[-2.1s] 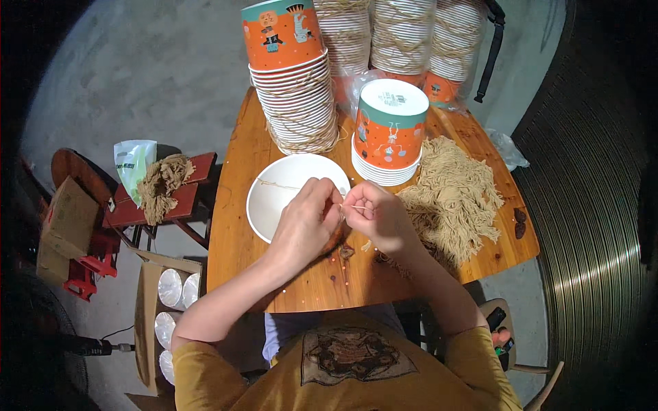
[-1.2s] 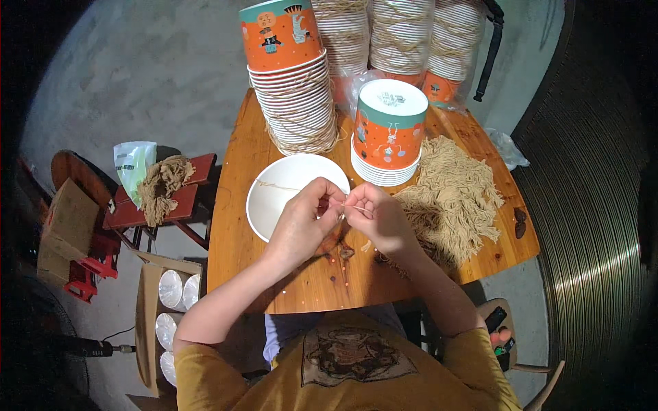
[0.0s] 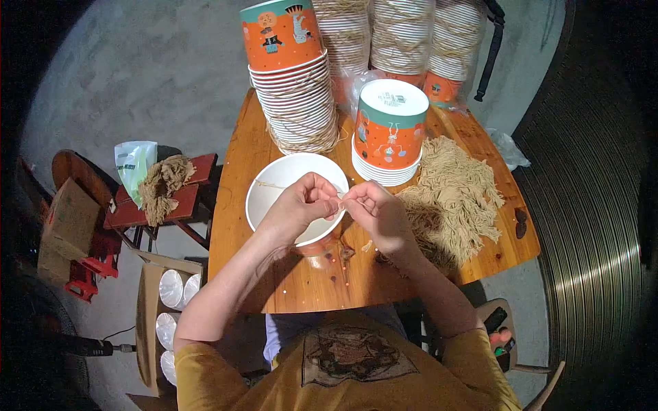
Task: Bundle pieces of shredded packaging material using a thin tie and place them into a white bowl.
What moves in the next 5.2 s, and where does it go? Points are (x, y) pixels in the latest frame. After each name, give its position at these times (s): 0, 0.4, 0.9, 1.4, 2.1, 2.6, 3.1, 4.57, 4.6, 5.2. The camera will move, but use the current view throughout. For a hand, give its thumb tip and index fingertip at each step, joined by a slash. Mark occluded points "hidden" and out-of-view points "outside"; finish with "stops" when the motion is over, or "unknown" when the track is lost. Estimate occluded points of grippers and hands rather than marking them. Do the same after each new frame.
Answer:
piece of tan twine: (339, 199) (339, 200) (334, 199) (337, 198) (341, 201) (343, 201) (345, 201) (291, 195) (290, 195) (339, 198)

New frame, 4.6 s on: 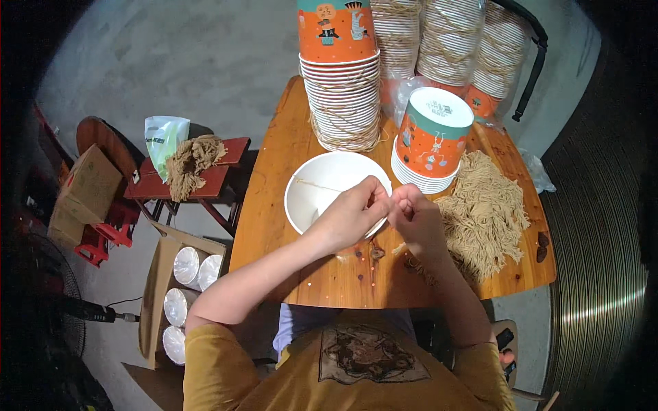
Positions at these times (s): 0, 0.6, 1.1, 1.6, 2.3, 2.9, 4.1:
piece of tan twine: (331, 189) (379, 198) (387, 207) (386, 200) (386, 201) (387, 207) (390, 204)
left hand: (389, 202)/(379, 206) (376, 202)/(373, 205) (385, 214)/(382, 210) (378, 198)/(377, 197) (389, 205)/(388, 210) (390, 202)/(390, 204) (386, 220)/(386, 203)
right hand: (391, 207)/(391, 205) (397, 201)/(394, 202) (395, 202)/(394, 199) (400, 207)/(397, 199) (387, 187)/(387, 182) (385, 225)/(394, 229) (400, 211)/(404, 208)

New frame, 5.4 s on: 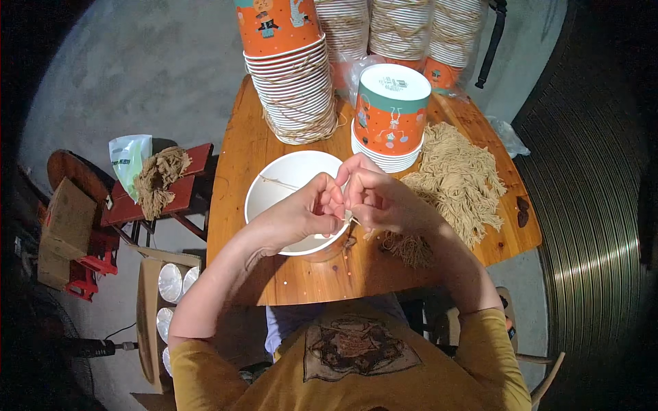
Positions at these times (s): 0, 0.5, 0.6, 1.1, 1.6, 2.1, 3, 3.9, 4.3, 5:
orange paper tub with white interior: (298, 203) (299, 202) (296, 202) (295, 190) (302, 187) (300, 187) stops
piece of tan twine: (344, 195) (343, 187) (337, 182) (332, 181) (328, 173) (330, 175) (330, 174) (332, 175) (332, 179) (326, 179)
left hand: (340, 227)/(339, 203) (339, 224)/(336, 207) (335, 224)/(332, 209) (326, 213)/(321, 196) (313, 201)/(311, 189) (329, 211)/(327, 212) (331, 207)/(329, 210) (332, 207)/(330, 214) (329, 205)/(331, 206) (334, 205)/(341, 199)
right hand: (356, 213)/(363, 210) (358, 204)/(362, 203) (353, 207)/(355, 204) (343, 213)/(343, 209) (338, 216)/(342, 212) (339, 211)/(344, 209) (339, 209)/(342, 202) (344, 222)/(344, 207) (350, 213)/(349, 206) (337, 200)/(337, 195)

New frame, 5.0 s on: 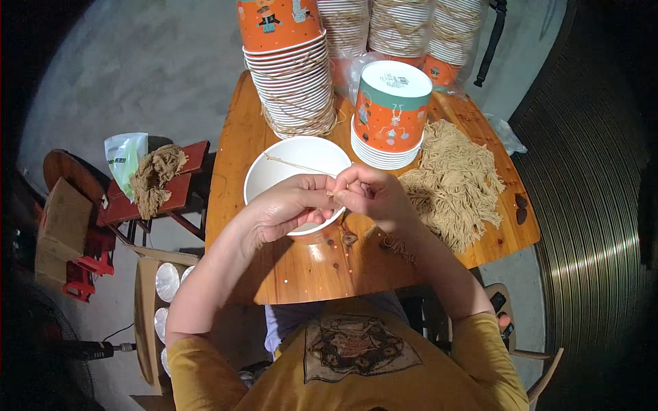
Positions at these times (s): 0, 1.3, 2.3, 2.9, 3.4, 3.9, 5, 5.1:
piece of tan twine: (327, 176) (346, 190) (337, 201) (333, 201) (336, 208) (343, 200) (354, 195) (354, 196)
left hand: (335, 202)/(342, 195) (340, 206)/(344, 200) (333, 201)/(337, 193) (332, 212)/(330, 197) (332, 214)/(332, 202) (342, 208)/(343, 203) (353, 200)/(354, 204) (352, 199)/(355, 205)
right hand: (338, 196)/(339, 191) (353, 194)/(358, 184) (351, 214)/(347, 205) (353, 212)/(349, 203) (355, 209)/(360, 201) (353, 198)/(358, 192) (341, 178)/(342, 171) (343, 175)/(343, 170)

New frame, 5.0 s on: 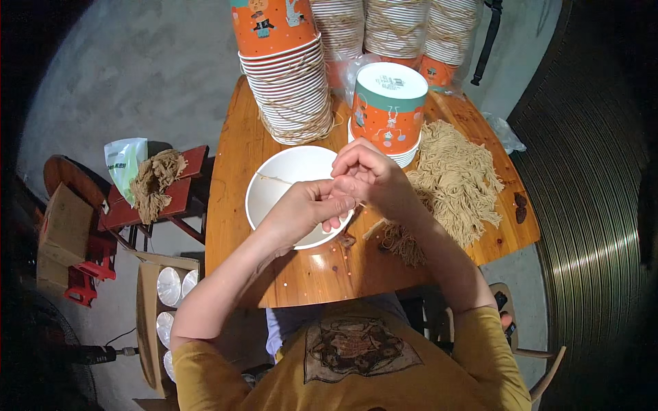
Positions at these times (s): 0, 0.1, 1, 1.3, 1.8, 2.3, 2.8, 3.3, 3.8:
piece of tan twine: (352, 198) (352, 199) (330, 193) (329, 191) (333, 189) (333, 188) (343, 188) (345, 198) (293, 179)
left hand: (351, 203)/(352, 207) (350, 202)/(353, 209) (330, 215)/(339, 212) (328, 203)/(336, 209) (332, 208)/(342, 209) (331, 207)/(334, 206) (328, 198)/(331, 197) (325, 204)/(329, 204) (340, 209)/(345, 208)
right hand: (338, 182)/(339, 174) (340, 178)/(341, 174) (335, 210)/(339, 201) (338, 207)/(340, 198) (342, 206)/(346, 198) (353, 202)/(347, 197) (363, 223)/(361, 225) (363, 215)/(361, 215) (337, 189)/(335, 182)

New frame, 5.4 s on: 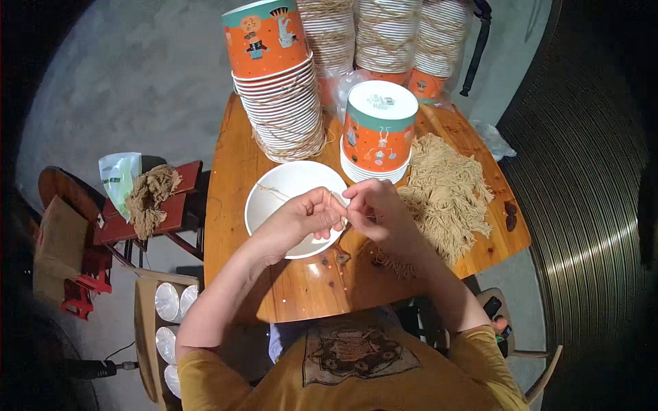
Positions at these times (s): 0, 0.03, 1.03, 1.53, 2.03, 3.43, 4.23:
piece of tan twine: (339, 202) (338, 203) (342, 217) (342, 222) (343, 222) (314, 202) (348, 220)
left hand: (340, 215)/(341, 217) (338, 214)/(339, 216) (338, 220)/(328, 200) (336, 228)/(334, 201) (335, 230)/(335, 217) (341, 218)/(332, 205) (344, 219)/(333, 208)
right hand: (353, 216)/(355, 209) (352, 218)/(356, 211) (351, 222)/(328, 209) (357, 221)/(351, 218) stops

